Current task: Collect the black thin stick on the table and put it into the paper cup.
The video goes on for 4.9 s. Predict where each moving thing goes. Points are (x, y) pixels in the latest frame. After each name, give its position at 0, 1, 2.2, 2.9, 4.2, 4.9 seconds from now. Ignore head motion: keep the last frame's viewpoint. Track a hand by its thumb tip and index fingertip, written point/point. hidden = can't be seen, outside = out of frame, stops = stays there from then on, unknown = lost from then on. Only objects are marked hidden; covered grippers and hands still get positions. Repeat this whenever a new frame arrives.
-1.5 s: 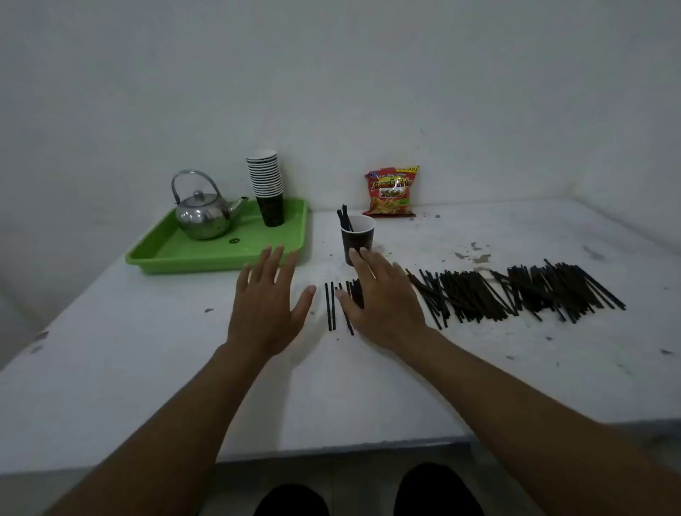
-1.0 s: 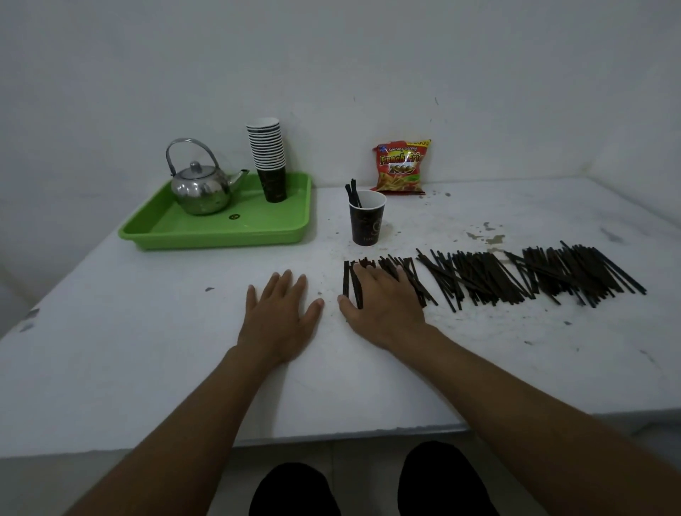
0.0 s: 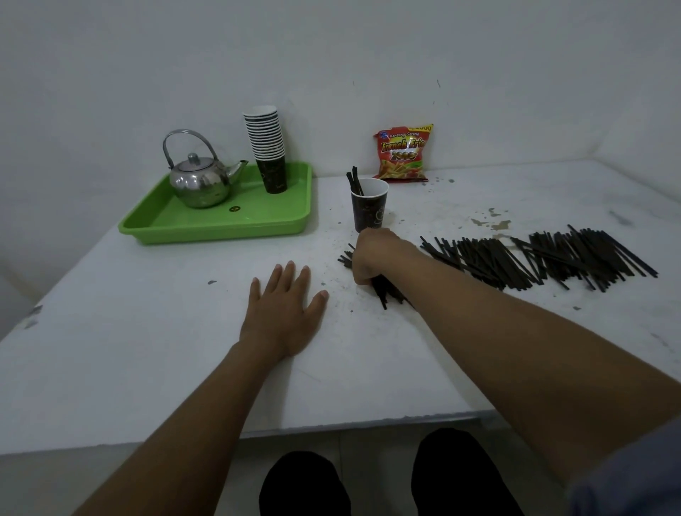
bundle of thin black sticks: (376, 280) (378, 282) (407, 209) (406, 247) (407, 258) (399, 139)
left hand: (322, 292)/(305, 263) (322, 292)/(306, 264) (378, 304)/(406, 312) (380, 308)/(408, 317) (380, 297)/(408, 306) (374, 211)/(361, 189)
right hand: (368, 269)/(369, 251) (368, 275)/(376, 263) (379, 183)/(404, 221) (376, 208)/(387, 231) (383, 203)/(374, 201) (396, 99)/(385, 101)

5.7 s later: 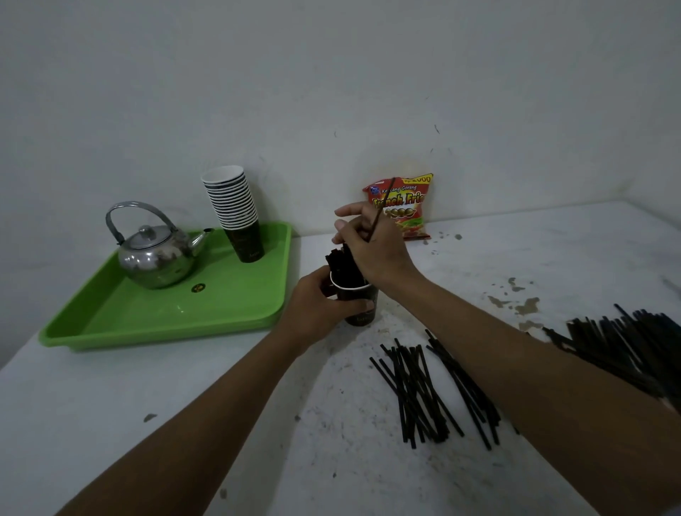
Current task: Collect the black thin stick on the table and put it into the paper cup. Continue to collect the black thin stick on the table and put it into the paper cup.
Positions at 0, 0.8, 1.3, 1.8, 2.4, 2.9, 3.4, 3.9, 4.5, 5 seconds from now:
bundle of thin black sticks: (424, 392) (424, 392) (424, 392) (423, 395) (448, 393) (448, 389) (430, 379) (441, 357) (395, 354) (409, 346)
left hand: (368, 305)/(355, 272) (363, 335)/(325, 292) (371, 392)/(357, 350) (374, 397)/(358, 352) (379, 401)/(359, 351) (380, 400)/(359, 351) (381, 400)/(359, 350) (380, 400)/(357, 353) (374, 399)/(339, 354) (333, 382)/(339, 389)
right hand: (339, 222)/(338, 213) (389, 272)/(397, 258) (388, 403)/(438, 383) (412, 394)/(442, 389) (426, 393)/(435, 365) (434, 381)/(433, 360) (428, 391)/(425, 366) (427, 363)/(427, 346) (385, 377)/(388, 354) (380, 345)/(401, 358)

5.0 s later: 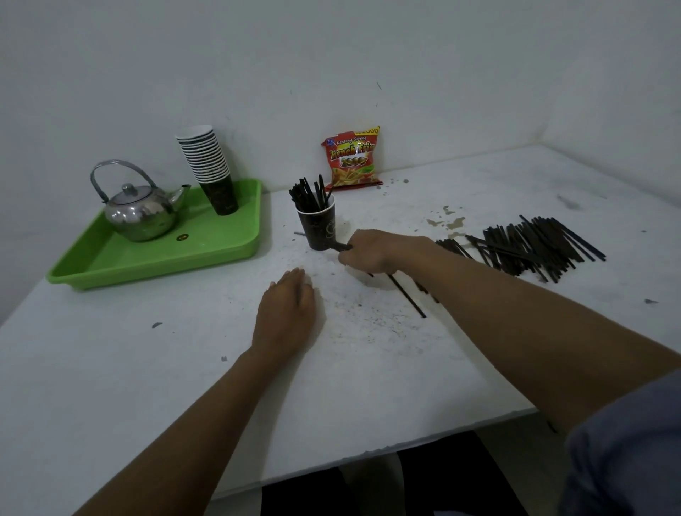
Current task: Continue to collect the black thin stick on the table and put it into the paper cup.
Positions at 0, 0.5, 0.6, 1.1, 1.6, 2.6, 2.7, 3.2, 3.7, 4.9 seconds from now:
bundle of thin black sticks: (360, 251) (356, 176) (358, 180) (363, 194) (362, 211) (364, 225) (365, 227) (365, 229) (364, 220) (323, 198)
left hand: (303, 281)/(308, 290) (338, 263)/(372, 273) (345, 265)/(379, 274) (351, 276)/(382, 282) (353, 272)/(382, 278) (351, 268)/(379, 273) (351, 267)/(378, 271) (348, 267)/(378, 272) (339, 266)/(367, 274) (330, 226)/(311, 205)
right hand: (338, 253)/(355, 262) (336, 160)/(342, 192) (336, 166)/(338, 198) (330, 182)/(347, 210) (328, 195)/(342, 219) (332, 187)/(347, 214) (331, 192)/(350, 220) (332, 190)/(340, 203) (338, 173)/(359, 201) (310, 152)/(312, 147)

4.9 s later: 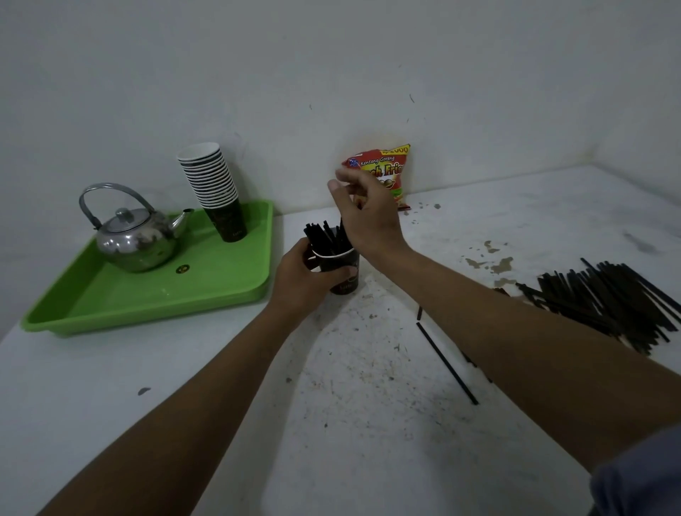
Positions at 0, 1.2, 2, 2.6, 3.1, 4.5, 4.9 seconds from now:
bundle of thin black sticks: (503, 312) (503, 312) (469, 332) (470, 322) (495, 334) (464, 289) (470, 283)
left hand: (353, 270)/(330, 241) (353, 311)/(337, 292) (405, 329)/(396, 308) (410, 333)/(401, 310) (429, 339)/(408, 299) (438, 345)/(411, 299) (418, 322)/(407, 302)
right hand: (334, 183)/(335, 176) (390, 287)/(377, 276) (450, 336)/(445, 317) (459, 330)/(481, 317) (488, 335)/(484, 319) (459, 298)/(461, 290) (436, 276)/(449, 284)

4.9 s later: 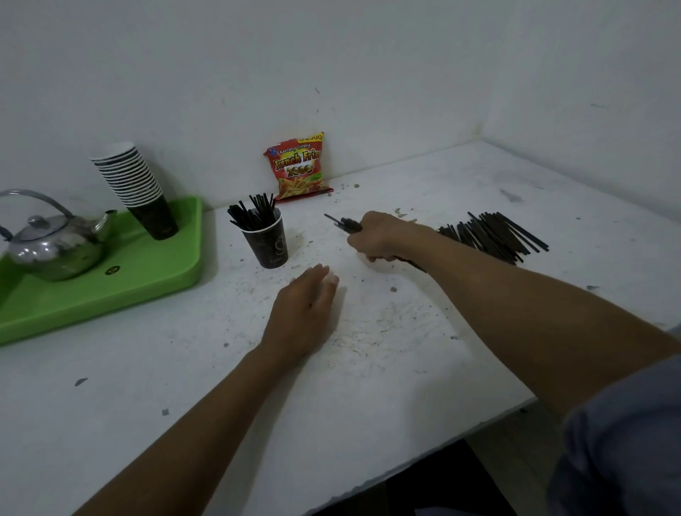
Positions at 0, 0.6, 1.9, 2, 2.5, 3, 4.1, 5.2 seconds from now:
bundle of thin black sticks: (378, 240) (347, 221) (352, 255) (353, 255) (350, 247) (321, 216) (271, 185) (265, 220)
left hand: (333, 274)/(327, 263) (326, 283)/(357, 290) (335, 287)/(364, 295) (336, 288)/(366, 297) (333, 285)/(363, 292) (269, 270)/(281, 276) (276, 245)/(264, 223) (277, 244)/(265, 225)
right hand: (349, 238)/(363, 245) (318, 191)/(316, 211) (313, 209)/(339, 226) (313, 213)/(347, 226) (313, 215)/(344, 228) (296, 174)/(312, 204) (248, 144)/(239, 170) (235, 182)/(232, 183)

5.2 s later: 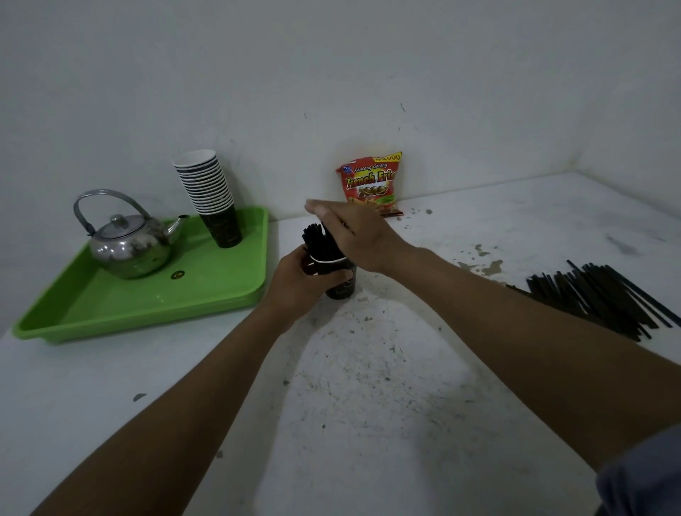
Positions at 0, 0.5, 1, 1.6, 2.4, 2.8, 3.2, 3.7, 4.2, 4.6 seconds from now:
bundle of thin black sticks: (569, 298) (569, 298) (569, 298) (569, 298) (547, 320) (547, 323) (538, 300) (554, 236) (520, 260) (517, 278)
left hand: (347, 274)/(335, 251) (346, 272)/(293, 224) (438, 250)/(420, 205) (482, 313)/(461, 280) (481, 315)/(461, 282) (490, 318)/(466, 281) (490, 318)/(466, 281) (457, 289)/(460, 294) (479, 315)/(520, 335) (476, 327)/(514, 346)
right hand: (317, 206)/(309, 204) (354, 208)/(342, 197) (463, 240)/(472, 210) (507, 309)/(533, 297) (536, 316)/(546, 300) (539, 317)/(536, 304) (523, 294)/(526, 291) (529, 186)/(528, 231) (500, 202)/(490, 229) (490, 210)/(490, 243)

